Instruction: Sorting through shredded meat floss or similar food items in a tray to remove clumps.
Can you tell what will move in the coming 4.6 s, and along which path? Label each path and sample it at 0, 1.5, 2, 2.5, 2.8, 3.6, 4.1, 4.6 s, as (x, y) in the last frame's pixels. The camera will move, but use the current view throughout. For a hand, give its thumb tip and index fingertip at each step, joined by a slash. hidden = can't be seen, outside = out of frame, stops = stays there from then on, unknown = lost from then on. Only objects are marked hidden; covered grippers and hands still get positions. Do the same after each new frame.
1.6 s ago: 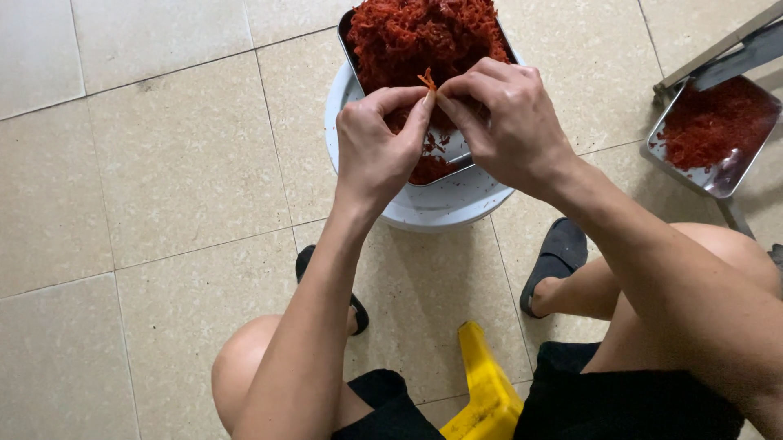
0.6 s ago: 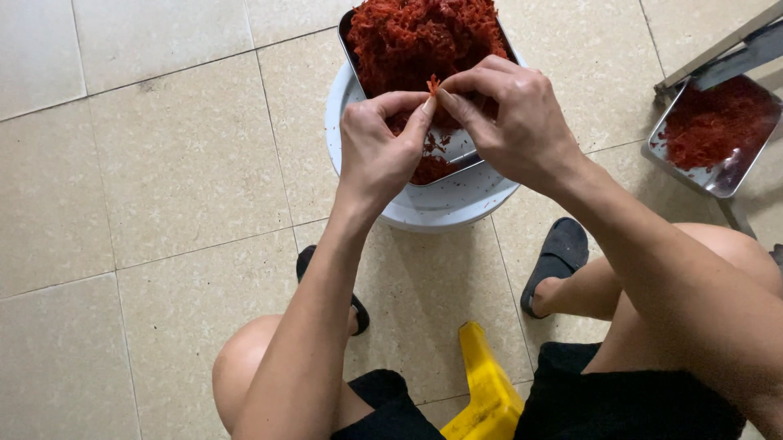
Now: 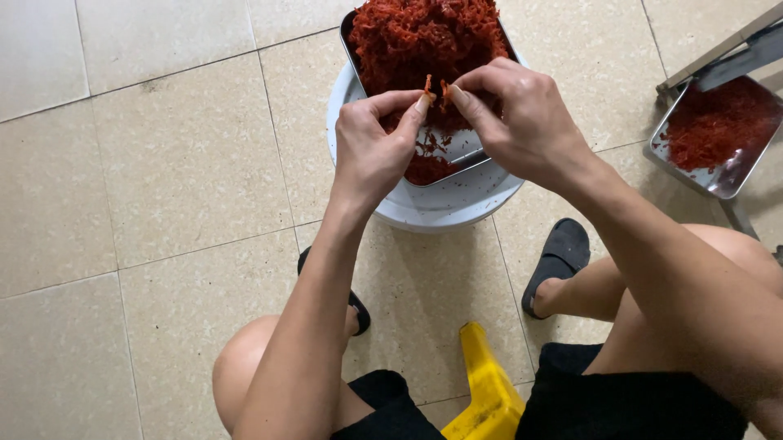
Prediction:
small clump of red meat floss: hidden hidden hidden hidden hidden hidden (415, 130) (428, 109)
left hand: (424, 103)/(425, 92) (414, 102)/(418, 95) (429, 107)/(430, 98) (420, 105)/(421, 97) (434, 107)/(437, 101) (427, 137)/(417, 141) (399, 88)/(429, 93) (418, 95)/(421, 60)
right hand: (454, 96)/(456, 90) (450, 107)/(450, 98) (445, 117)/(446, 106) (453, 99)/(453, 93) (449, 109)/(450, 100) (456, 132)/(454, 122) (449, 110)/(446, 97) (443, 106)/(447, 97)

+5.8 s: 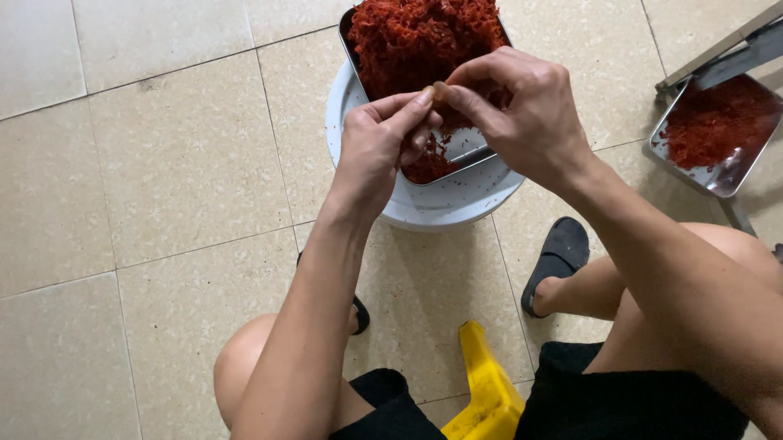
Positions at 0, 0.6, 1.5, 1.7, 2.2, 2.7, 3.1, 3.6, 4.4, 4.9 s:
small clump of red meat floss: (438, 93) (414, 95) (449, 99) (449, 100) (449, 106) (441, 103) (439, 111) (443, 116) hidden hidden
left hand: (426, 95)/(439, 99) (398, 90)/(413, 98) (437, 107)/(448, 95) (438, 104)/(447, 96) (439, 112)/(449, 106) (434, 111)/(440, 102) (434, 118)/(441, 108) (433, 121)/(438, 113) (400, 148)/(398, 152) (403, 132)/(405, 131)
right hand: (451, 88)/(455, 82) (467, 72)/(462, 81) (451, 78)/(451, 86) (456, 68)/(457, 79) (457, 76)/(457, 84) (466, 77)/(462, 78) (460, 86)/(460, 88) (448, 102)/(451, 100) (436, 168)/(433, 153) (429, 138)/(431, 125)

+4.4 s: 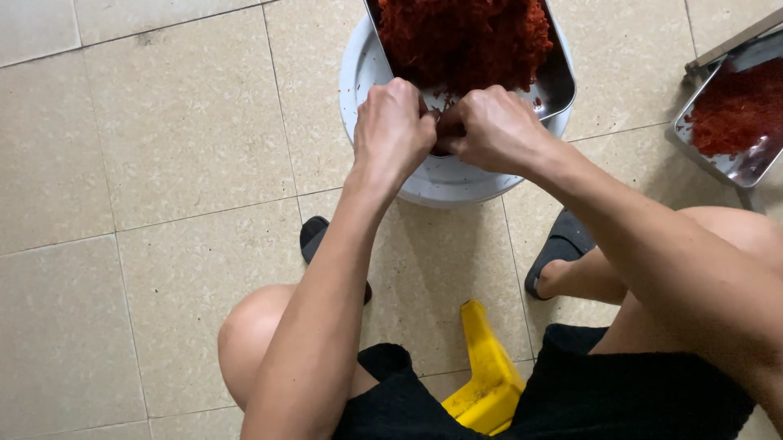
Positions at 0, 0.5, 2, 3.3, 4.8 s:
left hand: (417, 120)/(415, 124) (423, 102)/(425, 101) (448, 96)/(451, 83) (448, 72)/(458, 62) (456, 78)/(464, 72)
right hand: (453, 143)/(450, 128) (449, 110)/(451, 97) (473, 56)/(458, 75) (486, 61)/(471, 66) (475, 70)/(465, 60)

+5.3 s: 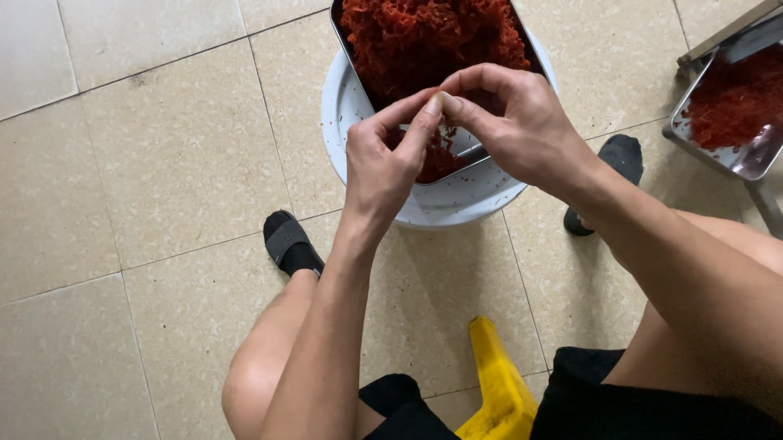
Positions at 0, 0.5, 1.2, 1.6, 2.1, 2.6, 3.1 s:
small clump of red meat floss: (440, 95) (417, 101) (426, 103) (430, 95) (423, 93) (434, 103) (429, 100)
left hand: (436, 110)/(438, 93) (399, 96)/(412, 101) (411, 96)/(427, 111) (433, 109)/(436, 93) (420, 107)/(423, 97) (430, 112)/(435, 105) (418, 110)/(429, 108)

